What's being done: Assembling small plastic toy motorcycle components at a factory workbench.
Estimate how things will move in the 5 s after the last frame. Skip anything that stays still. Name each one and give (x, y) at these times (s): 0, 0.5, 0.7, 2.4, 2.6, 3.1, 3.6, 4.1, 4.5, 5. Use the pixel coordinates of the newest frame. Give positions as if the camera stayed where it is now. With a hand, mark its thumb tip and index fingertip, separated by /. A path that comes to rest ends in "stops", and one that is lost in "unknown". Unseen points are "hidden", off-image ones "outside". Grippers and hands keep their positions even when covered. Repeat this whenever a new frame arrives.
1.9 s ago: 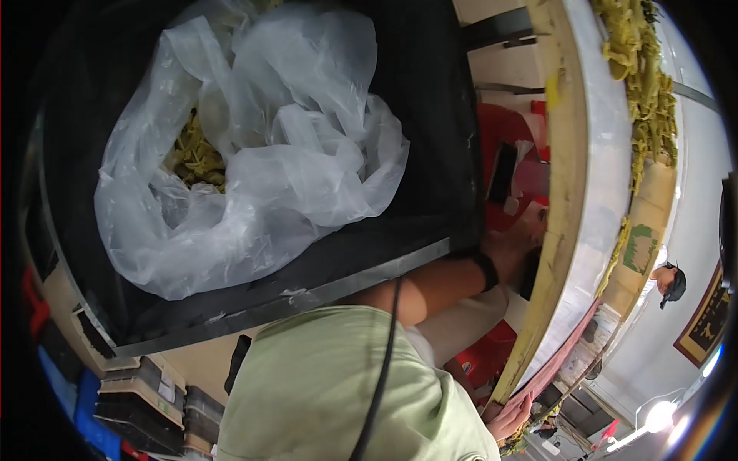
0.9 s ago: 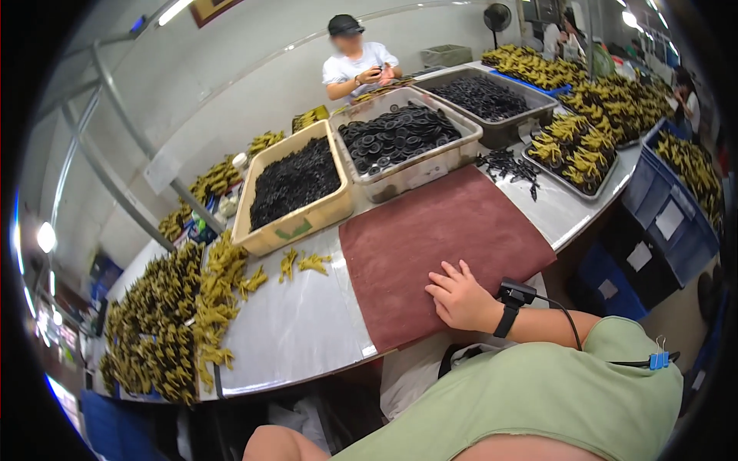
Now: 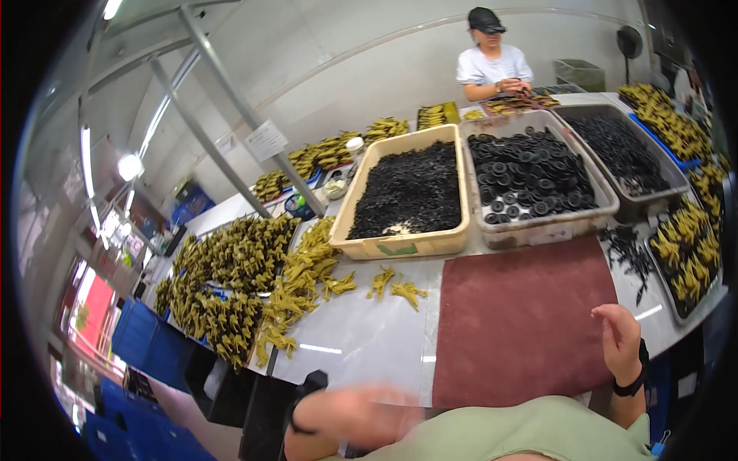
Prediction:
left hand: (391, 438)/(409, 424) (320, 268)/(309, 249) (321, 262)/(317, 246) (253, 449)/(263, 441) outside/(352, 460) (319, 435)/(331, 437) (327, 430)/(340, 434) (292, 427)/(305, 429) (319, 431)/(331, 429) (355, 433)/(371, 428)
right hand: (606, 326)/(600, 315) (571, 321)/(572, 318) (572, 316)/(573, 315) (576, 445)/(574, 445) (591, 439)/(590, 438) (591, 393)/(584, 388) outside outside (371, 458)/outside outside

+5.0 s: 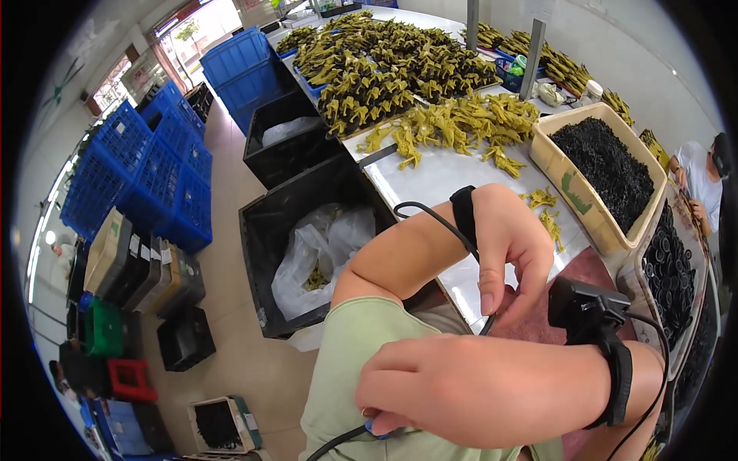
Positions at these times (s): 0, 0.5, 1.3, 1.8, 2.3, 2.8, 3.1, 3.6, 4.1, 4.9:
left hand: (476, 319)/(486, 328) (452, 317)/(488, 345) (401, 335)/(417, 326) (387, 338)/(410, 336) (392, 338)/(414, 337) (398, 347)/(421, 348) (402, 351)/(423, 351) (488, 304)/(497, 306) (506, 131)/(511, 119) (514, 100)/(511, 91)
right hand: (404, 422)/(360, 396) (385, 434)/(345, 414) (374, 408)/(351, 403) (376, 417)/(348, 405) (396, 435)/(370, 416) (396, 438)/(355, 408) (377, 440)/(345, 405) (577, 325)/(575, 287) (594, 383)/(597, 378) (590, 377)/(590, 372)

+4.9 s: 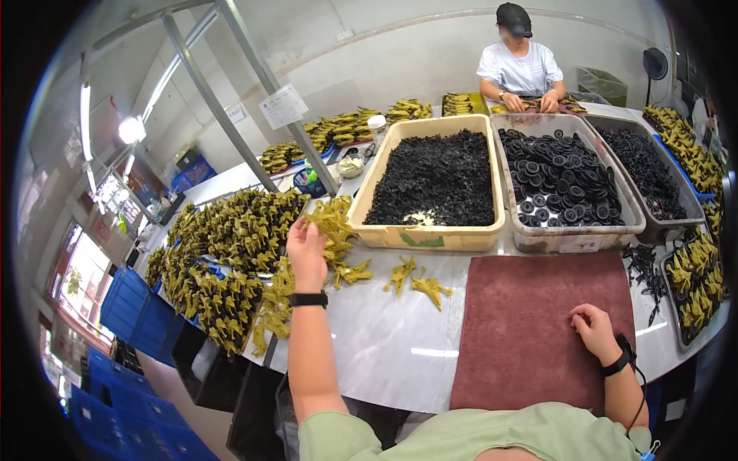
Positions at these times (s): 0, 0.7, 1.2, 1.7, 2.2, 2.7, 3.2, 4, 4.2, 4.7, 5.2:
yellow plastic motorcycle frame: (309, 225) (500, 314) (511, 315) (486, 307) (491, 282) stops
yellow plastic motorcycle frame: (352, 273) (352, 273) (352, 273) (352, 273) (352, 273) (365, 270) (506, 291) (543, 283) (548, 282) stops
bunch of yellow plastic motorcycle frames: hidden hidden hidden hidden hidden hidden hidden hidden (332, 240) (322, 251) (340, 289)
left hand: (314, 226)/(308, 217) (490, 299)/(496, 293) (516, 338)/(522, 302) (439, 278)/(441, 261) (439, 291)/(431, 275) (370, 273)/(366, 251) (492, 313)/(490, 270) (446, 294)/(425, 266) (441, 282)/(415, 252) (336, 271)/(322, 243) (346, 311)/(339, 281)
right hand: (575, 319)/(571, 316) (520, 312)/(508, 321) (514, 324)/(509, 328) (503, 308)/(496, 314) (509, 283)/(518, 271) (519, 292)/(519, 286) (520, 300)/(510, 297) (562, 285)/(557, 278) (563, 287)/(571, 265) (570, 285)/(572, 272) (570, 283)/(570, 273)

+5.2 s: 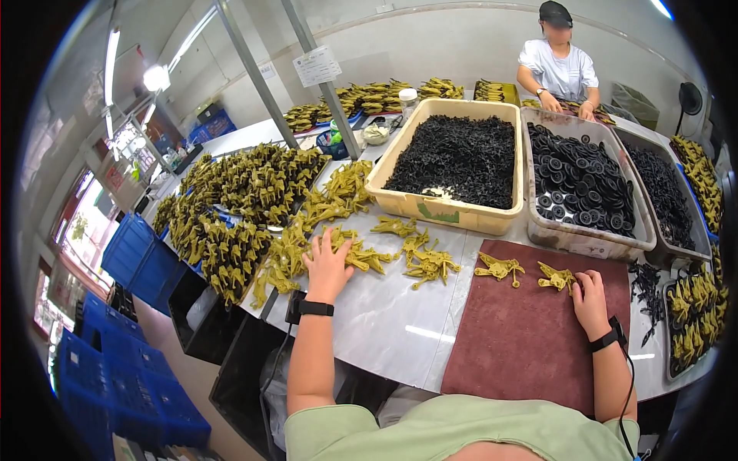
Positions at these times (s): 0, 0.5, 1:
bunch of yellow plastic motorcycle frames: (349, 252) (331, 254) (331, 254)
yellow plastic motorcycle frame: (395, 227) (398, 227) (516, 295)
left hand: (353, 275)/(350, 243) (392, 232)/(401, 219) (501, 299)/(511, 285)
right hand: (576, 286)/(578, 276) (576, 287)/(578, 275) (555, 307)/(548, 301)

